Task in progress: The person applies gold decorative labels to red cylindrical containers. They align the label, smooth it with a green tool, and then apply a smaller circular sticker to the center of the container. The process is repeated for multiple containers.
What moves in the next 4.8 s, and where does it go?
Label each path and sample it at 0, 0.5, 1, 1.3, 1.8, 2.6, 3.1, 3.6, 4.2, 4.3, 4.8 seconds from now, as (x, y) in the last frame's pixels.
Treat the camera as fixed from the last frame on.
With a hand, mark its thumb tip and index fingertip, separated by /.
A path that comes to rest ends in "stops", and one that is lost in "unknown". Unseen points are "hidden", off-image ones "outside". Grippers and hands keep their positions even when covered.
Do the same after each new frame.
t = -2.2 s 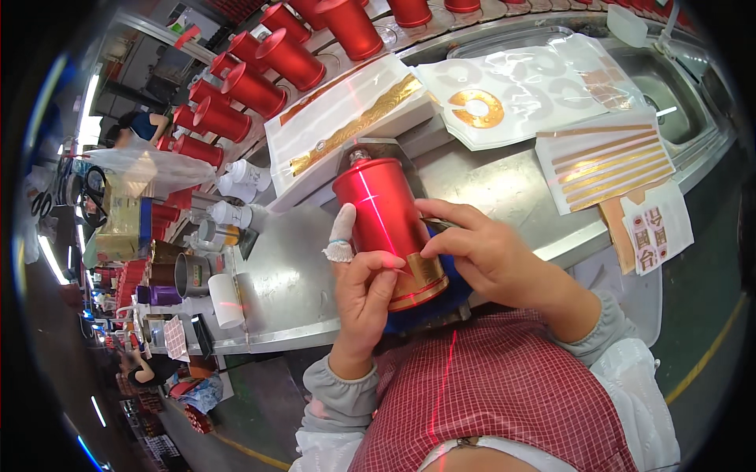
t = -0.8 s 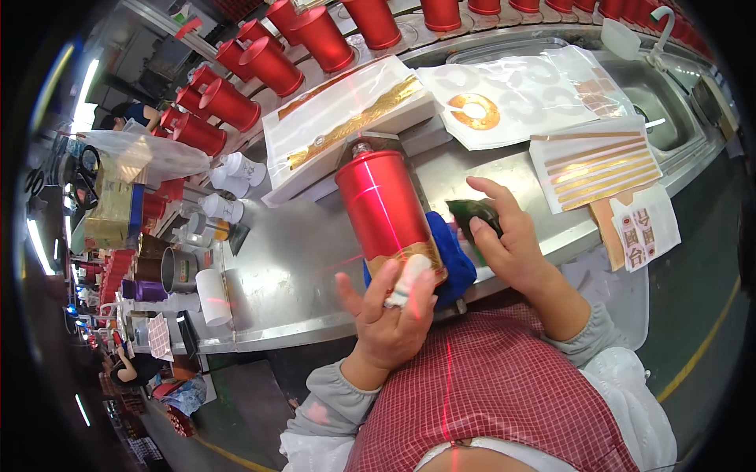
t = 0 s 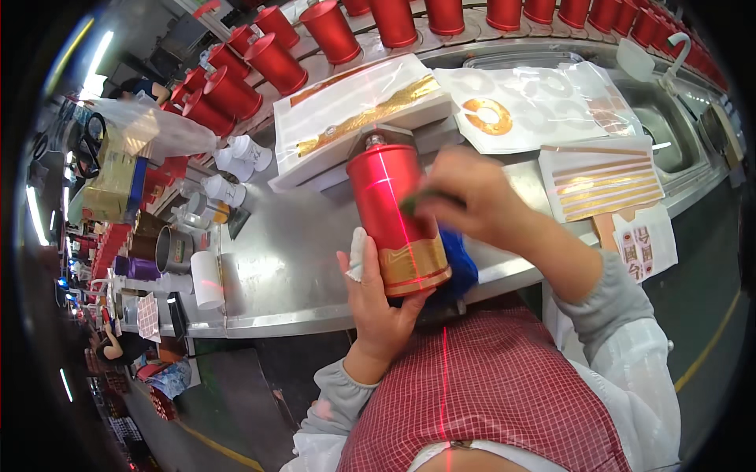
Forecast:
green plastic scraper: (435, 201) (435, 198) (465, 232) (448, 235) (465, 231) (451, 222) (434, 220) (433, 218) (432, 212) stops
left hand: (434, 289)/(368, 241) (432, 292)/(363, 241) (390, 282)/(362, 230) (392, 265)/(360, 220) (397, 253)/(421, 219) (386, 255)/(395, 218) (382, 263)/(373, 230) (387, 263)/(378, 237) unknown
right hand: (425, 255)/(422, 235) (428, 213)/(432, 202) (454, 228)/(460, 222) (435, 232)/(444, 220) (452, 230)/(469, 224) (441, 229)/(440, 211) (423, 225)/(414, 209) (418, 221)/(413, 207) (411, 216)/(407, 203) stops

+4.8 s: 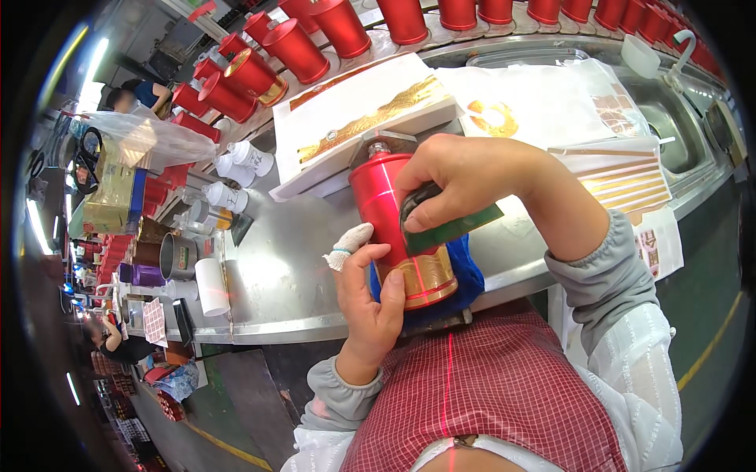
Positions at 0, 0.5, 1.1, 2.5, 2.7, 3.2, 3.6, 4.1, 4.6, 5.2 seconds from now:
green plastic scraper: (439, 219) (438, 219) (460, 227) (468, 260) (472, 258) (466, 267) stops
left hand: (395, 272)/(384, 248) (394, 272)/(384, 249) (394, 273)/(385, 252) (413, 268)/(405, 262) (412, 263)/(399, 243) (398, 265)/(365, 223) (402, 262)/(363, 221) (408, 267)/(362, 221) (405, 274)/(362, 226) (450, 306)/(395, 256)
right hand: (416, 225)/(408, 210) (416, 224)/(409, 211) (440, 229)/(440, 212) (455, 245)/(455, 243) (467, 241)/(465, 237) (461, 245)/(454, 246) stops

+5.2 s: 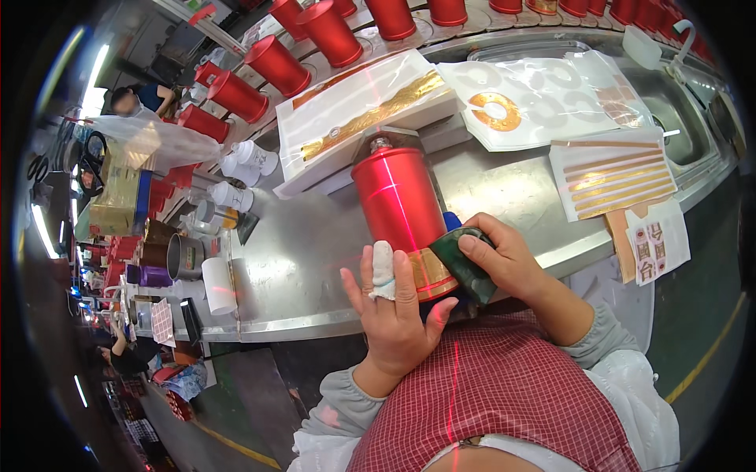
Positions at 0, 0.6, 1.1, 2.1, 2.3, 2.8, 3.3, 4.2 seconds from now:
green plastic scraper: (467, 263) (465, 261) (413, 203) (454, 217) (460, 224) (457, 222) (457, 240) (481, 230)
left hand: (455, 301)/(399, 251) (433, 307)/(421, 288) (426, 300)/(382, 269) (411, 295)/(393, 276) (405, 265)/(370, 230) (408, 261)/(367, 218) (407, 262)/(365, 217) (408, 296)/(379, 273)
right hand: (460, 241)/(458, 241) (458, 242)/(458, 241) (414, 228)/(414, 209) (445, 241)/(446, 215) (450, 235)/(446, 204) (446, 235)/(434, 211) (442, 242)/(435, 226) (465, 226)/(462, 212)

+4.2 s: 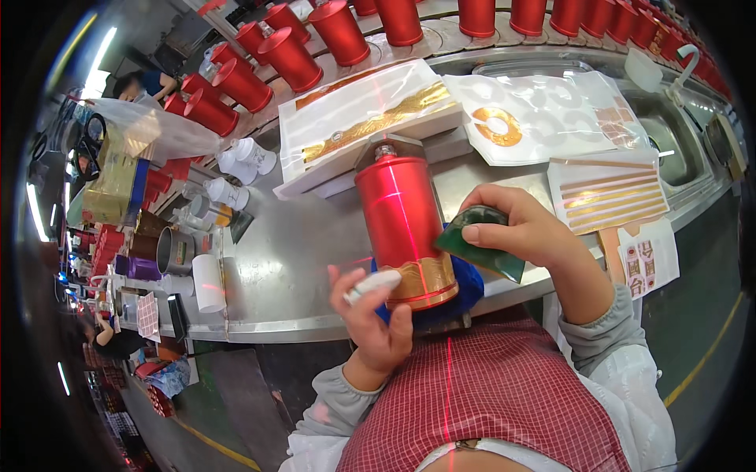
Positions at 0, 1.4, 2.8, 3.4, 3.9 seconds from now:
green plastic scraper: (481, 241) (444, 214) (466, 239) (451, 267) (458, 280)
left hand: (405, 303)/(378, 278) (426, 299)/(371, 252) (430, 303)/(367, 252) (432, 309)/(368, 254) (430, 303)/(367, 253)
right hand: (465, 236)/(462, 223) (442, 260)/(439, 244) (456, 272)/(451, 256) stops

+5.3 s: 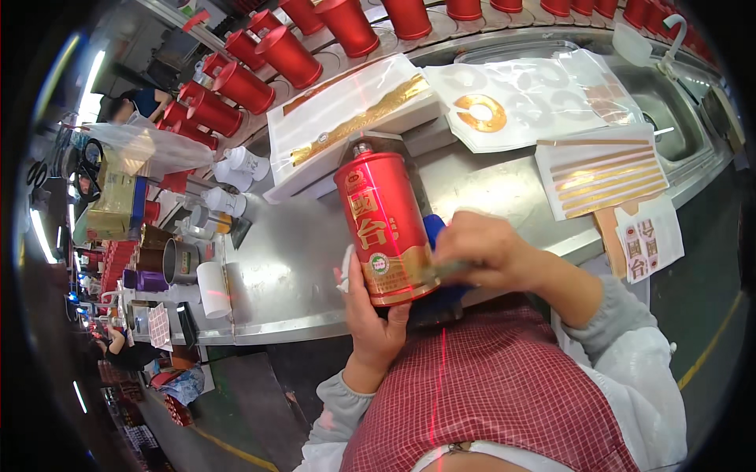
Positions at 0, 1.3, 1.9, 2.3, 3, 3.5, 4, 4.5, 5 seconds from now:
green plastic scraper: (449, 269) (441, 232) (434, 245) (442, 232) (433, 289) stops
right hand: (440, 257)/(437, 242) (442, 259)/(439, 244) (437, 251)/(435, 236) (442, 260)/(437, 244) (438, 277)/(435, 265) (441, 272)/(435, 259) (438, 270)/(436, 259) (440, 276)/(437, 259) (441, 266)/(435, 253)

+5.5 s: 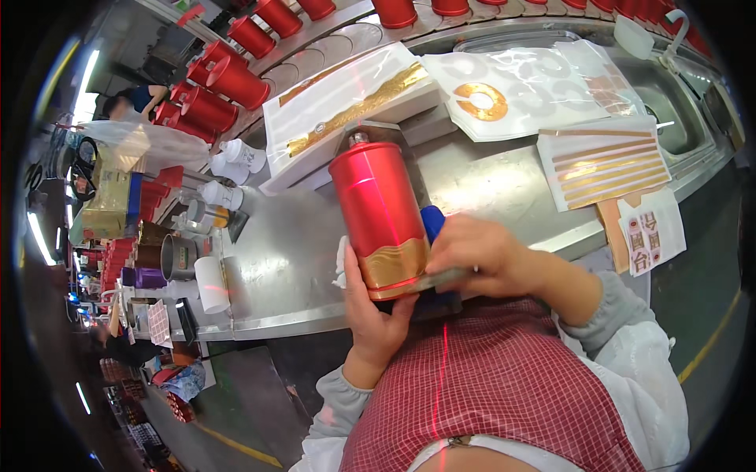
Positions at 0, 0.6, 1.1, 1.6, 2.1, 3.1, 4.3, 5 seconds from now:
red cylindrical bottle with gold label: (380, 217) (383, 217) (383, 218) (382, 219) (385, 218) (377, 229) (380, 235) (383, 233)
green plastic scraper: (432, 281) (439, 215) (439, 209) (433, 210) (444, 204) hidden hidden hidden
left hand: (417, 294)/(346, 246) (418, 291)/(348, 246) (412, 292)/(344, 245) (412, 293)/(345, 247) (402, 291)/(350, 250) (384, 304)/(340, 258) (409, 312)/(345, 264) (408, 307)/(346, 264)
right hand: (437, 266)/(434, 253) (437, 250)/(436, 235) (438, 240)/(434, 228) (432, 243)/(429, 228) (439, 241)/(439, 227) (634, 75)/(636, 69) (614, 76)/(618, 75) (618, 68)/(618, 67)

